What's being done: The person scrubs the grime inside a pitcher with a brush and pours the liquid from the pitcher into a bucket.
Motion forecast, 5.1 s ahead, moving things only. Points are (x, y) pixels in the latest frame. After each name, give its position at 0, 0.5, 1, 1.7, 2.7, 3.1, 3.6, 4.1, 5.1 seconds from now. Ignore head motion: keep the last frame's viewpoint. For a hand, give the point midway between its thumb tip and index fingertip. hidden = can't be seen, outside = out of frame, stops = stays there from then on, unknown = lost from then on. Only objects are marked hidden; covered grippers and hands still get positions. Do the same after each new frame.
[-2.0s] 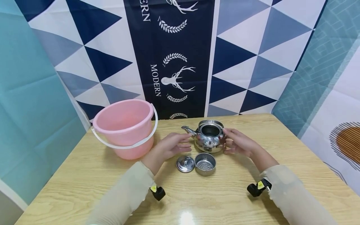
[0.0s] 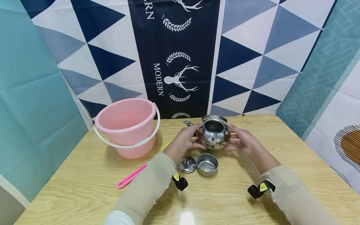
stainless steel teapot-style pitcher: (214, 133) (211, 128) (205, 123) (194, 111) (168, 101) (156, 99) (147, 94) (141, 87) (135, 86)
left hand: (205, 124) (201, 119) (197, 113) (185, 104) (157, 96) (145, 93) (136, 88) (129, 85) (124, 91)
right hand: (233, 127) (230, 121) (226, 114) (216, 104) (187, 93) (176, 92) (165, 88) (158, 85) (154, 85)

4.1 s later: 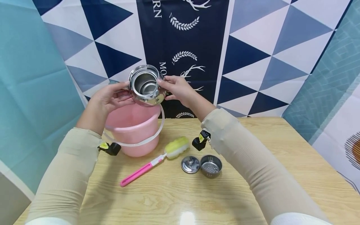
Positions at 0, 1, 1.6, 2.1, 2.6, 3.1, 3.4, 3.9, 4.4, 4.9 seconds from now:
stainless steel teapot-style pitcher: (147, 86) (141, 84) (139, 82) stops
left hand: (135, 83) (130, 88) (128, 88) (127, 89) (126, 89) (126, 87) (125, 88) (124, 89) stops

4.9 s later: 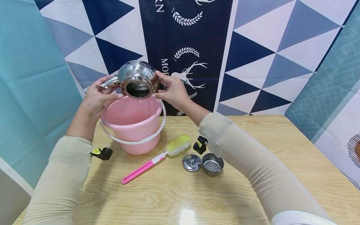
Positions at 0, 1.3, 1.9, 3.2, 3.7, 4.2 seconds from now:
stainless steel teapot-style pitcher: (138, 79) (136, 76) (135, 76) (134, 75) stops

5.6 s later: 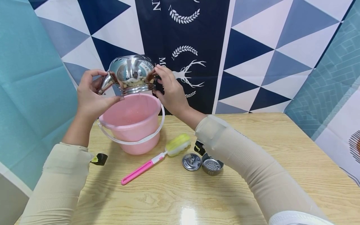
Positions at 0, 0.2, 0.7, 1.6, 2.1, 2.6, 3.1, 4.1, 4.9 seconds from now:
stainless steel teapot-style pitcher: (132, 74) (132, 74) (132, 74) (133, 75) (133, 76) (136, 79) (139, 82) (149, 98) (174, 110)
left hand: (121, 86) (120, 85) (119, 85) (119, 86) (120, 88) (122, 87) (122, 84) (133, 90) (157, 100)
right hand: (162, 79) (162, 79) (161, 79) (161, 80) (162, 81) (162, 83) (162, 81) (171, 91) (197, 100)

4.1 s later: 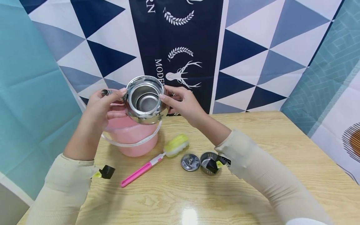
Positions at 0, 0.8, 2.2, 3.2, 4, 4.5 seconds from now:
stainless steel teapot-style pitcher: (146, 100) (170, 111) (201, 126) (215, 132) (218, 133) (219, 133)
left hand: (129, 92) (154, 102) (185, 114) (204, 124) (206, 124) (206, 127)
right hand: (167, 92) (193, 100) (223, 114) (234, 122) (236, 124) (237, 123)

